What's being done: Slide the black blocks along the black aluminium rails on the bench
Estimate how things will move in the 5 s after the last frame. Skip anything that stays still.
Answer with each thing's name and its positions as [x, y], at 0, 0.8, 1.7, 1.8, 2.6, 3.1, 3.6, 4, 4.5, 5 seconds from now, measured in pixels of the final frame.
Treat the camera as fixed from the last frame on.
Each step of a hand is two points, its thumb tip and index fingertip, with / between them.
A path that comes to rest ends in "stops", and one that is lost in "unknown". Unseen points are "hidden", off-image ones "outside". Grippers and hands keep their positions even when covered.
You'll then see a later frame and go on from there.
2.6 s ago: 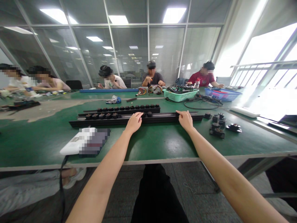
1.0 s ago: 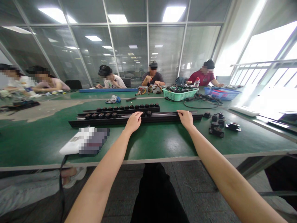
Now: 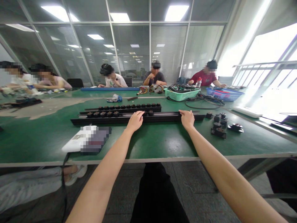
small black slider block: [181, 114] [181, 114] [185, 114] [185, 114] [186, 113] [187, 113] [187, 114] [187, 113] stops
right hand: [183, 113]/[178, 111] [181, 112]/[178, 111] [184, 112]/[182, 111] [184, 112]/[182, 111] [185, 112]/[183, 111] [186, 112]/[183, 111] [186, 113]/[184, 111] [187, 112]/[184, 111] stops

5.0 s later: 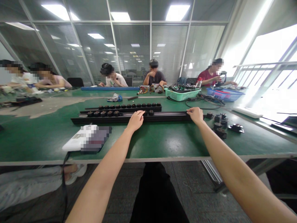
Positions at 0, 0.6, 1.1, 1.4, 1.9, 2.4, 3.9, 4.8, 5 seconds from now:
right hand: [188, 113]/[187, 111] [189, 113]/[187, 110] [190, 113]/[187, 110] [190, 112]/[187, 110] [193, 112]/[189, 110] [193, 113]/[190, 110] [195, 113]/[192, 110] [191, 112]/[190, 113] [191, 111]/[191, 113]

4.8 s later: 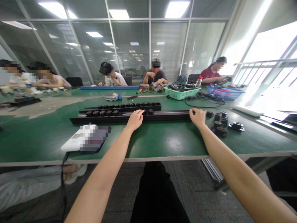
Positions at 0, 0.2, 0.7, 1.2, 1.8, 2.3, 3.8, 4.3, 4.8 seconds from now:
right hand: [191, 110]/[190, 112] [191, 110]/[190, 112] [191, 110]/[191, 111] [192, 111]/[191, 111] [192, 111]/[194, 111] [194, 111]/[195, 111] [201, 112]/[201, 113] [204, 112]/[206, 113] [197, 109]/[201, 107]

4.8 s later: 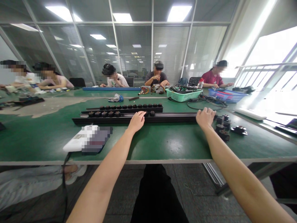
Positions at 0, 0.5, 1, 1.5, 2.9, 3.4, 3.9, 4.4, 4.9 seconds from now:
small black slider block: [152, 113] [152, 113] [146, 116] [146, 116] [150, 115] [150, 115] [152, 115] stops
right hand: [200, 111]/[203, 109] [152, 115]/[150, 110] [150, 116]/[144, 112] [151, 115]/[146, 114] [153, 114]/[150, 112] [153, 114]/[150, 113] [155, 114]/[151, 113] stops

